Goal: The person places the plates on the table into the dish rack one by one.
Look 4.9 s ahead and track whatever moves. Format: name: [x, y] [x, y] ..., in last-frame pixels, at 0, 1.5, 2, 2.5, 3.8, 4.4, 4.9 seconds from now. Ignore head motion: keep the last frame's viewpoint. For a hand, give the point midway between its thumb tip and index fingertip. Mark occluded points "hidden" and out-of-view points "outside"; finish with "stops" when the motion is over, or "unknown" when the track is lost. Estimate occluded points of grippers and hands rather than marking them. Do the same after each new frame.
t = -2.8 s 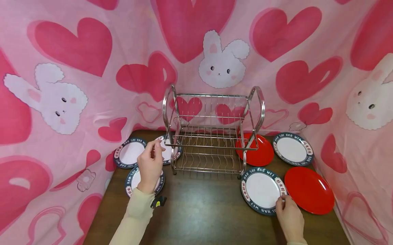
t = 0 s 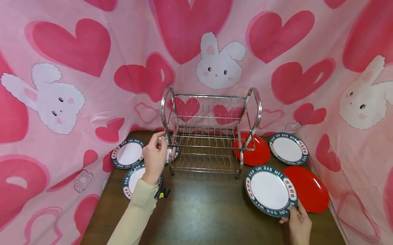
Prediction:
white plate with dark blue lettered rim: [271, 191] [287, 183] [292, 181] [293, 173] [286, 130] [274, 111] [264, 102]
right hand: [299, 204] [324, 194] [333, 192] [338, 184] [336, 129] [311, 105] [290, 94]

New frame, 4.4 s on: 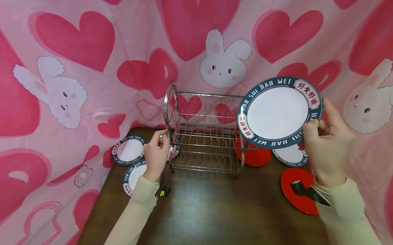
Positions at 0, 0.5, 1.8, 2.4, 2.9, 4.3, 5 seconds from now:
white plate with dark blue lettered rim: [279, 112] [269, 102] [251, 112] stops
right hand: [318, 107] [297, 95] [266, 106] [263, 107] [261, 107] [280, 144] [293, 162]

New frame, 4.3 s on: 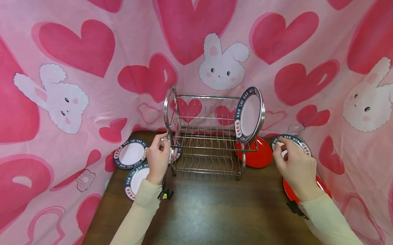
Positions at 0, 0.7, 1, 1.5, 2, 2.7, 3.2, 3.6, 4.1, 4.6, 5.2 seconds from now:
right hand: [280, 145] [293, 163] [299, 170] [306, 176] [315, 184] [322, 197] [322, 205] [321, 208] [319, 211] [320, 213] [319, 214]

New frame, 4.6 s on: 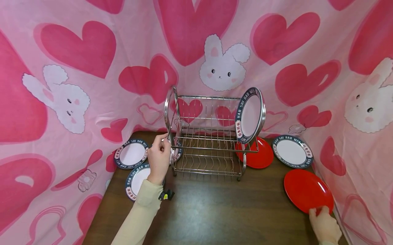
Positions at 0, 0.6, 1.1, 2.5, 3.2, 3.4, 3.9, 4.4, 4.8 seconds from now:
red plate: [309, 192] [309, 192] [308, 192] [308, 193] [306, 190] [307, 188] [306, 184] [305, 180] [305, 177]
right hand: [321, 214] [321, 215] [320, 213] [328, 211] [330, 208] [330, 206] [329, 202] [330, 198] [331, 193]

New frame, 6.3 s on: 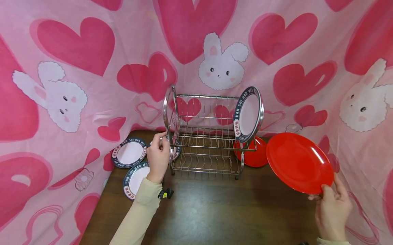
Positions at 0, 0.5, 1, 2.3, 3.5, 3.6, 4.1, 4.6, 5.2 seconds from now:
red plate: [300, 163] [304, 161] [308, 156] [295, 129] [277, 110] [276, 108] [262, 103] [252, 100] [243, 105]
right hand: [333, 178] [339, 175] [348, 172] [343, 136] [318, 113] [315, 111] [290, 101] [272, 96] [254, 97]

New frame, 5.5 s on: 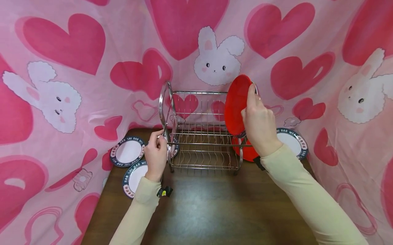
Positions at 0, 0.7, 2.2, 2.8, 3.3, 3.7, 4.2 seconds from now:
right hand: [248, 95] [244, 100] [243, 104] [245, 105] [240, 104] [244, 105] [245, 104]

